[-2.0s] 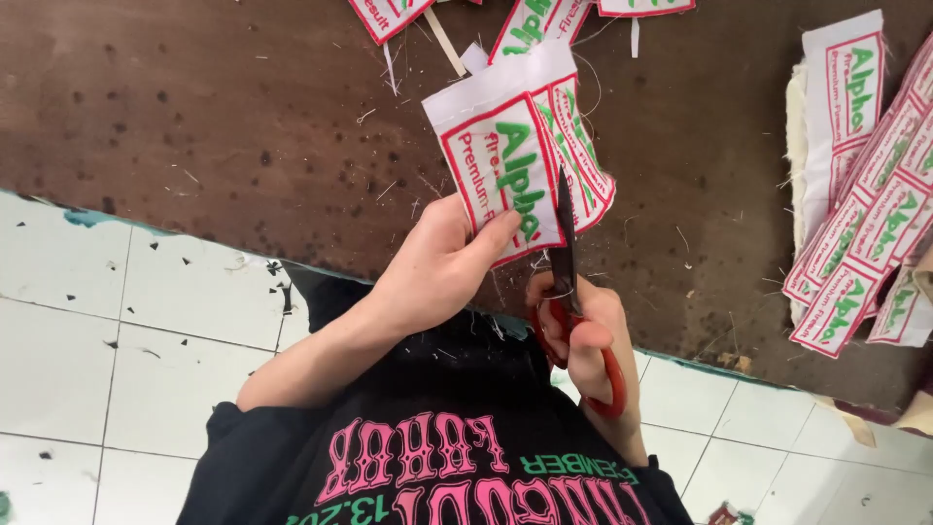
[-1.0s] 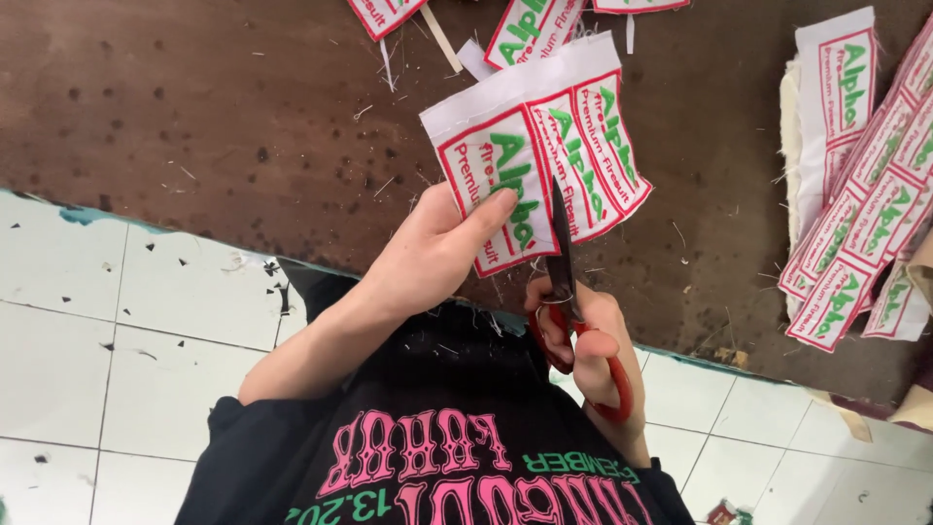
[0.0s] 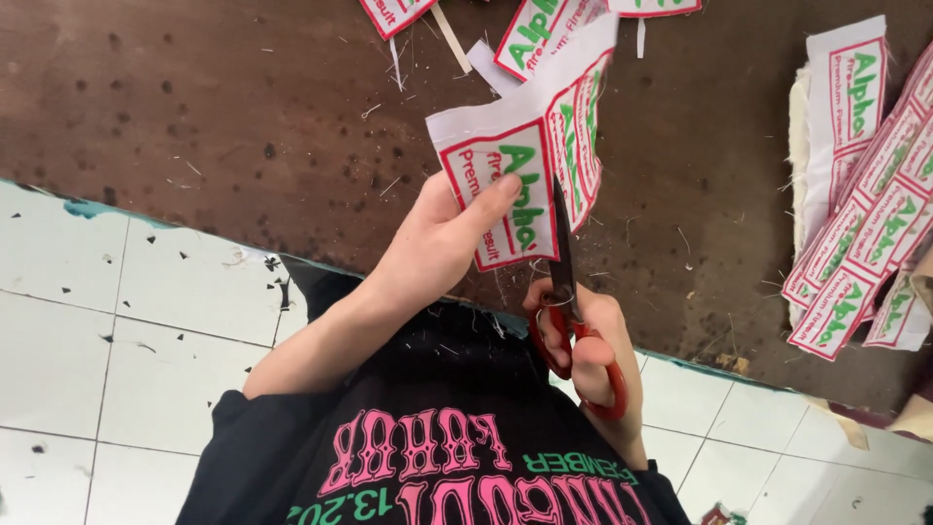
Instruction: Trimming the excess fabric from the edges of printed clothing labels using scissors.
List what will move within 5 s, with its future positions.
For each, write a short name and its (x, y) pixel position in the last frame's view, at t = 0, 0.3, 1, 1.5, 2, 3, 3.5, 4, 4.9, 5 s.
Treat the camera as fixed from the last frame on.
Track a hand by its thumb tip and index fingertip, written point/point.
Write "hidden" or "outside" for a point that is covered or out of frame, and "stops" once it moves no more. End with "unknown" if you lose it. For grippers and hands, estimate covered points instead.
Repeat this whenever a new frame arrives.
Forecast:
red-handled scissors: (566, 292) (563, 287) (564, 291) (562, 292) (562, 289) (564, 287) (563, 288) (546, 290) (565, 283) (564, 282)
single Alpha fabric label: (501, 190) (509, 207) (508, 218) (509, 215) (508, 214) (514, 238) (512, 241) (495, 229) (516, 255) (516, 253)
strip of joined Alpha labels: (574, 131) (627, 171) (619, 172) (618, 172) (632, 179) (595, 165) (598, 169) (573, 147) (628, 205) (626, 200)
left hand: (522, 181)/(550, 165) (522, 197)/(555, 184) (525, 204)/(555, 201) (519, 204)/(552, 199) (520, 213)/(555, 200) (524, 221)/(553, 239) (517, 187)/(549, 206) (503, 174)/(544, 138) (529, 188)/(554, 207) (524, 186)/(552, 208)
right hand: (606, 358)/(524, 307) (594, 359)/(518, 301) (608, 363)/(517, 318) (607, 351)/(509, 307) (606, 346)/(517, 310) (601, 325)/(539, 320) (591, 336)/(542, 331) (589, 333)/(538, 348) (608, 335)/(541, 342) (611, 343)/(540, 335)

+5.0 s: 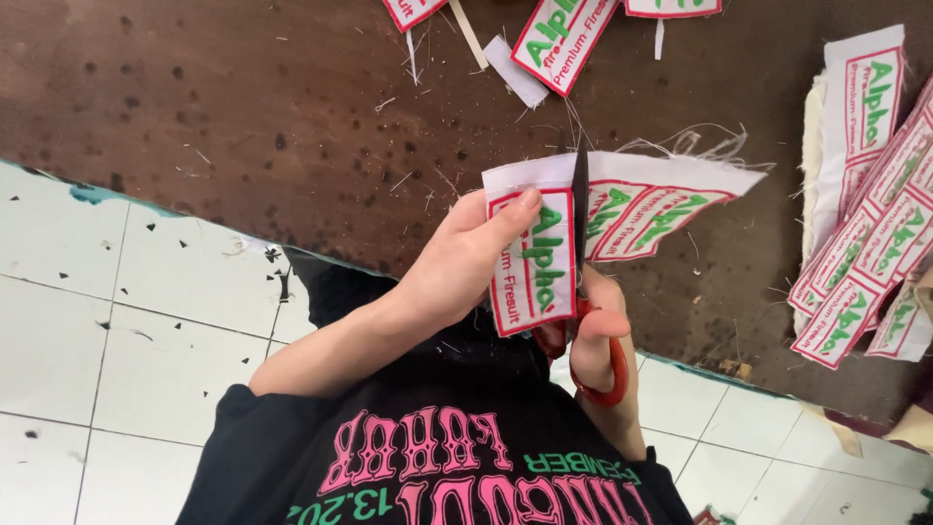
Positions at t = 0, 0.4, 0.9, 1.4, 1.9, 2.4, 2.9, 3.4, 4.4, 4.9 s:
red-handled scissors: (579, 284) (576, 274) (581, 279) (571, 273) (592, 316) (576, 324) (573, 312) (567, 309) (628, 286) (609, 271)
single Alpha fabric label: (531, 254) (525, 259) (452, 189) (523, 241) (488, 239) (520, 219) (525, 214) (519, 211) (554, 243) (555, 264)
strip of joined Alpha labels: (649, 204) (640, 212) (577, 193) stops
left hand: (542, 187)/(568, 210) (540, 204)/(575, 219) (448, 141)/(498, 104) (545, 219)/(549, 195) (522, 224)/(534, 239) (524, 202)/(556, 200) (523, 193)/(559, 197) (518, 194)/(539, 203) (534, 257)/(548, 248) (533, 273)/(532, 277)
right hand: (627, 348)/(551, 337) (626, 322)/(550, 325) (614, 338)/(521, 275) (537, 278)/(534, 315) (628, 379)/(542, 318) (631, 382)/(530, 339) (638, 364)/(523, 329) (632, 357)/(515, 322) (574, 285)/(577, 269) (573, 253)/(570, 261)

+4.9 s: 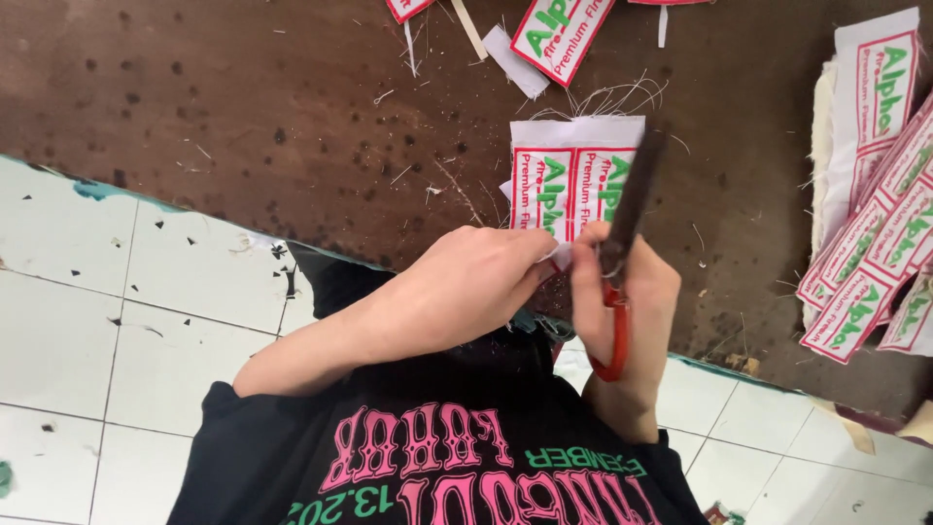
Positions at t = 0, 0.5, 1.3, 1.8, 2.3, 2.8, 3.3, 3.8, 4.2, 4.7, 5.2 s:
red-handled scissors: (614, 262) (710, 249) (667, 253) (690, 268) (679, 262) (598, 262) (552, 294) (554, 278) (551, 272) stops
single Alpha fabric label: (558, 255) (518, 252) (560, 225) (608, 219) (560, 223) (480, 203) (436, 179) (454, 192) (456, 194) (458, 196) (470, 204)
left hand: (537, 265)/(535, 269) (512, 239)/(527, 212) (445, 194)/(464, 243) (545, 268)/(569, 217) (548, 293)/(572, 253) (533, 219)/(554, 183) (509, 193)/(525, 162) (514, 201)/(530, 175) (527, 199)/(542, 179) (534, 201)/(547, 189) (544, 201)/(553, 197)
right hand: (577, 244)/(574, 253) (677, 246)/(660, 220) (617, 253)/(610, 246) (642, 268)/(638, 263) (631, 256)/(601, 280) (568, 272)/(539, 272) (569, 367)/(501, 278) (554, 363)/(508, 280) (558, 377)/(506, 273) (567, 353)/(517, 292) (571, 344)/(529, 316)

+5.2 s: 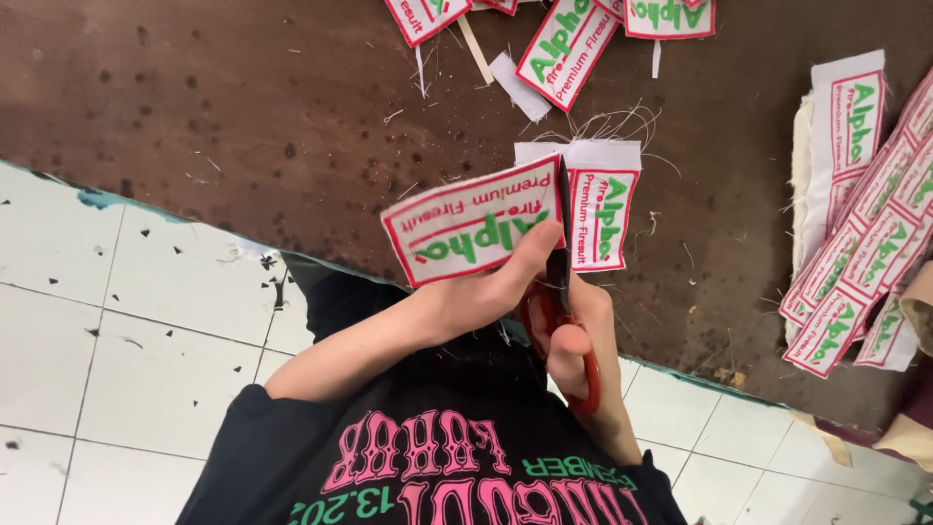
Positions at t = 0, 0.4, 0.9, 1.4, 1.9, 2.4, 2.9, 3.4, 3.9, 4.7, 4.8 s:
red-handled scissors: (558, 284) (562, 283) (560, 289) (570, 286) (577, 288) (579, 289) (574, 291) (605, 297) (661, 282) (649, 278) (648, 277)
single Alpha fabric label: (475, 222) (488, 240) (488, 236) (495, 243) (500, 247) (498, 237) (496, 239) (526, 253) (572, 273) (576, 262) (573, 261)
left hand: (546, 221)/(555, 217) (553, 231)/(560, 233) (555, 235)/(558, 245) (569, 238)/(568, 260) (569, 243)/(568, 275) (565, 247)/(567, 262) (572, 250)/(573, 249) (594, 258)/(581, 281) (614, 329)/(613, 286) (608, 250)/(606, 229) (600, 254)/(595, 231)
right hand: (575, 359)/(529, 330) (569, 385)/(514, 318) (599, 394)/(511, 319) (609, 360)/(538, 330) (609, 348)/(517, 278) (641, 388)/(527, 312) (607, 367)/(537, 332) (600, 348)/(537, 266) (601, 288)/(607, 237) (587, 295)/(595, 241) (587, 294)/(595, 238)

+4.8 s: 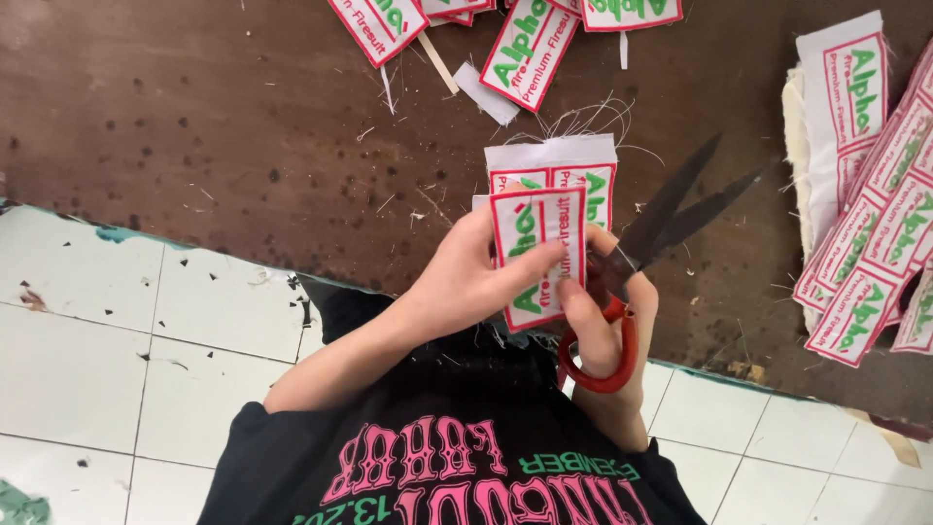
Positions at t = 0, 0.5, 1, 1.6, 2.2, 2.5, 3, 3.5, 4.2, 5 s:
red-handled scissors: (617, 268) (609, 277) (579, 307) (573, 296) (568, 295) (562, 290) (556, 289) (556, 288) (561, 298) (563, 296)
single Alpha fabric label: (539, 257) (489, 229) (469, 173) (480, 166) (479, 169) (475, 169) (484, 183) (489, 189) (503, 217) (501, 235)
left hand: (562, 248)/(559, 226) (532, 244)/(551, 248) (527, 224)/(528, 218) (529, 219)/(531, 220) (528, 220)/(534, 222) (524, 219)/(526, 220) (527, 234)/(530, 233) (531, 211)/(536, 215) (541, 233)/(544, 240) (535, 211)/(526, 230)
right hand: (554, 289)/(564, 233) (591, 298)/(563, 251) (621, 369)/(539, 298) (595, 358)/(542, 299) (589, 360)/(543, 309) (586, 353)/(543, 313) (578, 348)/(532, 307) (571, 357)/(529, 300) (573, 356)/(531, 308) (571, 357)/(524, 289)

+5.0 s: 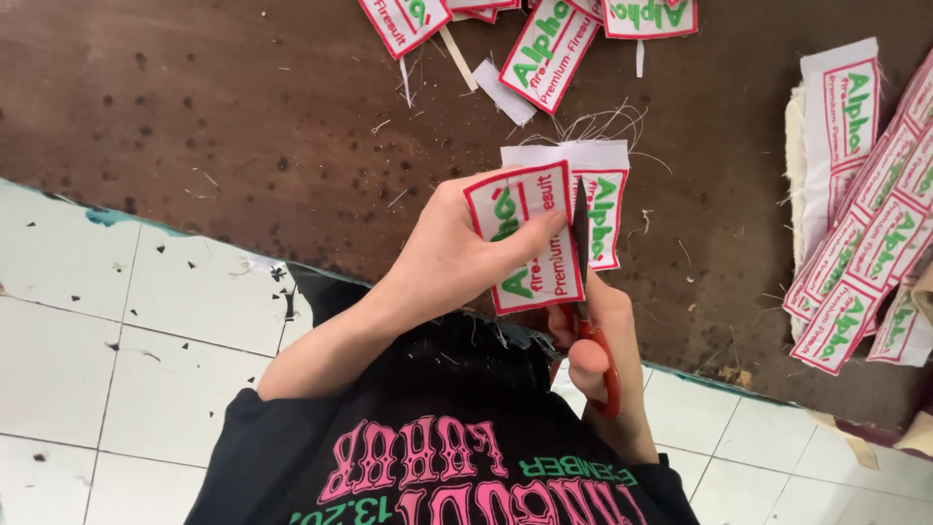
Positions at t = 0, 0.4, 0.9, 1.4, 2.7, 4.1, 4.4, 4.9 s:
red-handled scissors: (582, 299) (583, 299) (581, 298) (583, 301) (616, 295) (637, 288) (614, 297) (594, 324)
single Alpha fabric label: (526, 236) (533, 251) (527, 251) (532, 268) (550, 249) (539, 310) (527, 321) (530, 275)
left hand: (562, 213)/(551, 231) (566, 233)/(549, 256) (553, 211)/(539, 216) (564, 220)/(545, 234) (537, 224)/(556, 247) (525, 394)/(526, 329) (557, 320)/(530, 317) (549, 233)/(532, 257)
right hand: (598, 360)/(536, 290) (592, 364)/(524, 276) (591, 350)/(541, 304) (590, 359)/(523, 273) (575, 307)/(555, 287) (596, 279)/(580, 272) (573, 294)/(553, 295) (611, 386)/(544, 338)

